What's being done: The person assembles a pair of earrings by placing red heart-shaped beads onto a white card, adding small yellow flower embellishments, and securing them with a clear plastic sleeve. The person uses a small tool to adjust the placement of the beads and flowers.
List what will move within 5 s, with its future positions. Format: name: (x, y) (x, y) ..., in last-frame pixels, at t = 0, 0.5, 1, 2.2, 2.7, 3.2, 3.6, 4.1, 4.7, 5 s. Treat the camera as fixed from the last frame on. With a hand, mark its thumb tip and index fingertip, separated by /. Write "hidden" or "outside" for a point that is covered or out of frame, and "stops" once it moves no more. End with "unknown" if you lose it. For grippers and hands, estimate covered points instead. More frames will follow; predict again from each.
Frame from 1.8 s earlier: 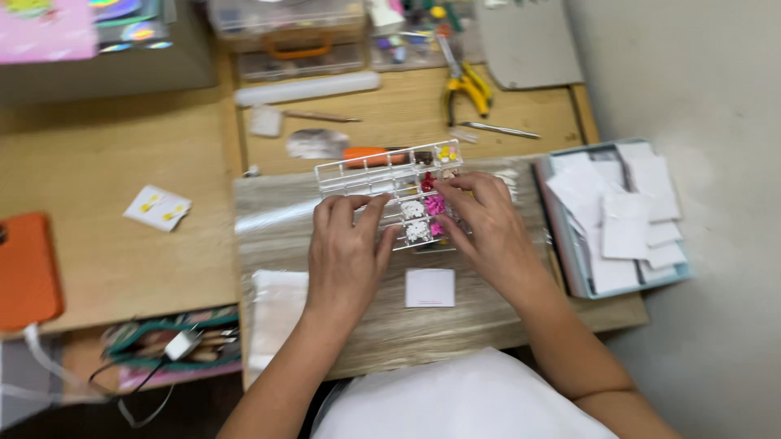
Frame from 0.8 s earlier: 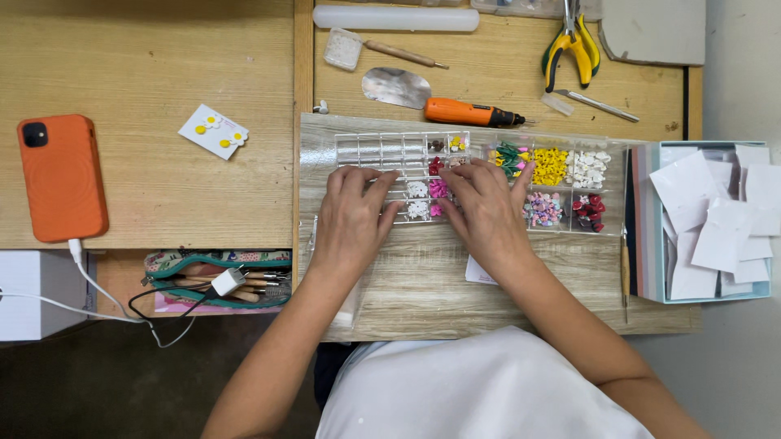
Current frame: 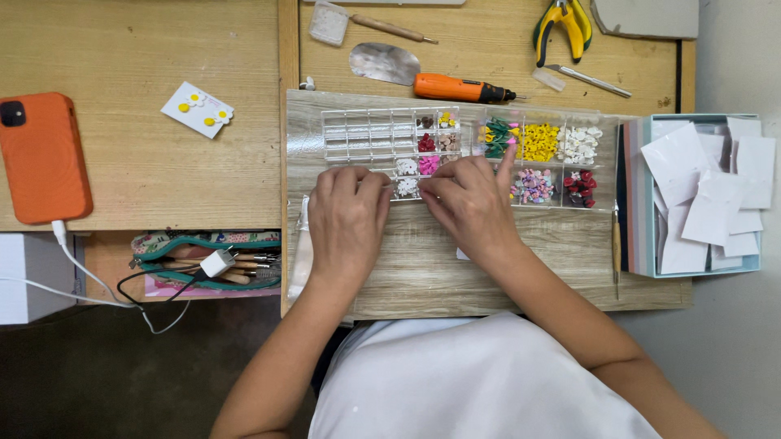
left hand: (386, 194)/(384, 182) (389, 199)/(388, 186) (421, 197)/(417, 173) (412, 204)/(422, 179) (415, 209)/(415, 191) (415, 206)/(410, 193) (408, 200)/(411, 183) (421, 201)/(421, 176) (478, 213)/(480, 207) (484, 256)/(483, 229)
right hand: (422, 192)/(426, 188) (418, 188)/(424, 186) (432, 186)/(432, 186) (424, 205)/(428, 194) (427, 200)/(433, 196) (430, 201)/(433, 197) (432, 201)/(437, 199) (437, 202)/(439, 196) (534, 199)/(535, 196) (513, 250)/(518, 229)

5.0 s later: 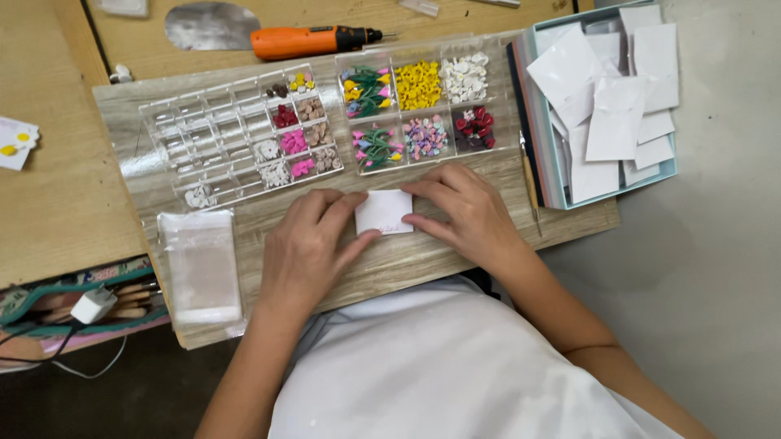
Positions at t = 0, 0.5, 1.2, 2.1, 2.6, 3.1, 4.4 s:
white earring card with pink lettering: (384, 212) (386, 208) (386, 210) (397, 229) (394, 229) (389, 235) (393, 230)
left hand: (372, 230)/(362, 200) (370, 241)/(364, 199) (370, 247)/(364, 208) (370, 238)/(368, 237) stops
right hand: (404, 215)/(404, 191) (402, 239)/(401, 193) (399, 243)/(399, 199) (408, 223)/(407, 221) (404, 228)/(406, 223) (402, 235)/(400, 232) (405, 227)/(407, 223)

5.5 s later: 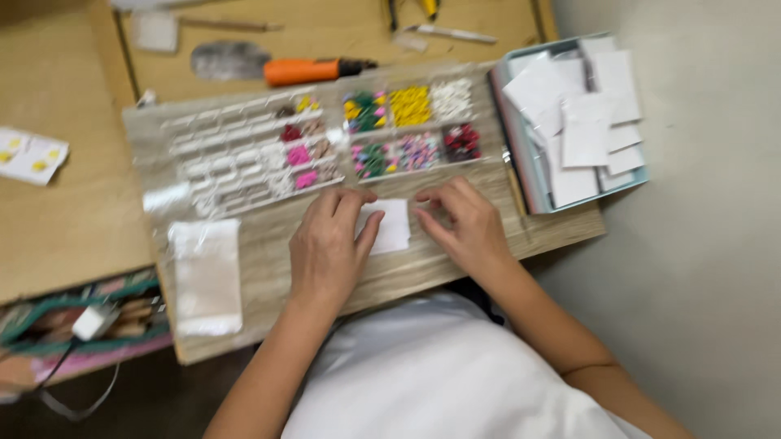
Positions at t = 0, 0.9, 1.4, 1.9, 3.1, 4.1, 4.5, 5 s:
red and green stud earring: hidden hidden hidden (439, 172) (370, 216) (368, 219) (360, 225) (381, 236)
left hand: (377, 214)/(371, 202) (442, 140)/(441, 145) (454, 137)/(447, 140) (429, 173)/(427, 178) (364, 211)/(371, 209) (364, 223)/(372, 214) (353, 226)/(361, 220) (374, 231)/(384, 227)
right hand: (414, 210)/(416, 200) (463, 145)/(466, 145) (462, 142)/(469, 146) (472, 140)/(475, 136) (406, 215)/(398, 197) (403, 217)/(401, 202) (416, 209)/(417, 198) (384, 237)/(382, 225)

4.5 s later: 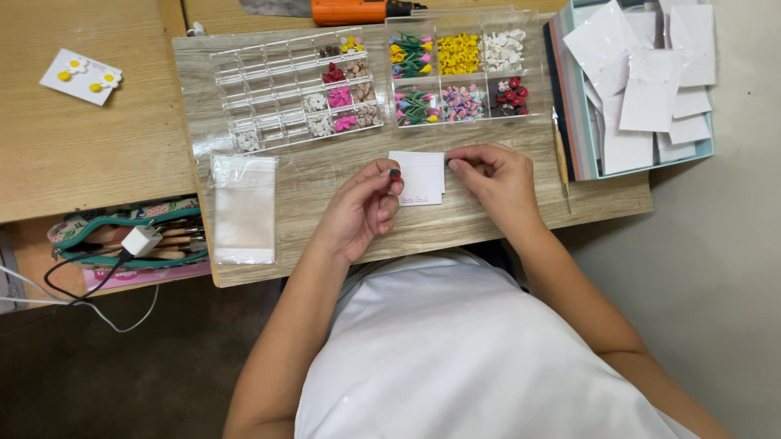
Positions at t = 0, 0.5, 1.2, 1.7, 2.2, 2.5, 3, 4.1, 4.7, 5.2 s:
red and green stud earring: (394, 174) (415, 185) (429, 180) (429, 176) (427, 179) (427, 177) (428, 175) (413, 183) (411, 174) (410, 178)
left hand: (387, 175)/(396, 170) (408, 181)/(419, 179) (396, 199)/(383, 152) (392, 194)/(384, 151) (388, 180)/(384, 174) (382, 173)/(381, 171) (385, 171)/(383, 168) (387, 172)/(395, 160) (392, 174)/(398, 159) (411, 186)/(402, 162)
right hand: (452, 165)/(454, 154) (419, 185)/(418, 172) (434, 185)/(435, 174) (435, 179)/(436, 169) (432, 181)/(434, 170) (431, 178)/(433, 170) (433, 177)/(433, 168) (418, 180)/(417, 174) stops

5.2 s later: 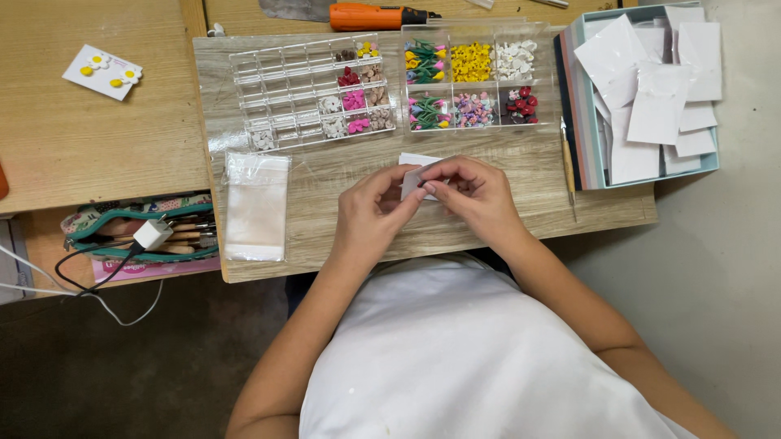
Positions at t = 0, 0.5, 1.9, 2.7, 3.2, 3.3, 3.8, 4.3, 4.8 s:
red and green stud earring: (421, 184) (424, 185) (412, 179) (400, 186) (398, 185) (397, 184) (402, 184) (404, 186) (408, 187)
red and green stud earring: hidden hidden hidden hidden (459, 170) (459, 167) (436, 188) stops
right hand: (426, 185)/(426, 176) (426, 186)/(433, 158) (440, 173)/(435, 163) (460, 163)/(451, 155) (462, 171)/(461, 161) (465, 169)/(464, 163) (439, 189)/(440, 179) stops

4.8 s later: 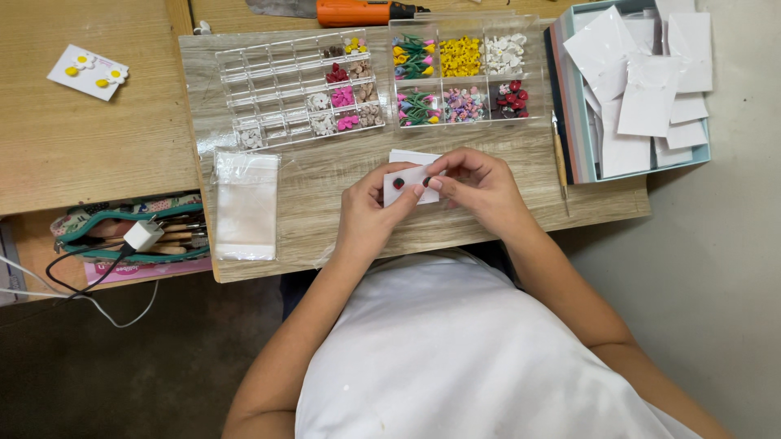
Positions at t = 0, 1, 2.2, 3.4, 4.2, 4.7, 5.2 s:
white earring card with pink lettering: (411, 185) (413, 174) (410, 170) (412, 164) (408, 178) stops
red and green stud earring: (398, 183) (397, 168) (393, 164) (397, 154) (395, 172) stops
red and green stud earring: (427, 182) (425, 167) (422, 161) (425, 157) (421, 173) stops
left hand: (419, 187)/(415, 167) (415, 200)/(386, 139) (397, 198)/(385, 146) (390, 186)/(378, 145) (366, 175)/(366, 164) (360, 165)/(363, 144) (240, 37)/outside
right hand: (428, 182)/(430, 171) (439, 170)/(440, 145) (434, 191)/(436, 146) (436, 189)/(442, 142) (437, 189)/(437, 151) (381, 172)/(373, 148) (272, 51)/(248, 18)

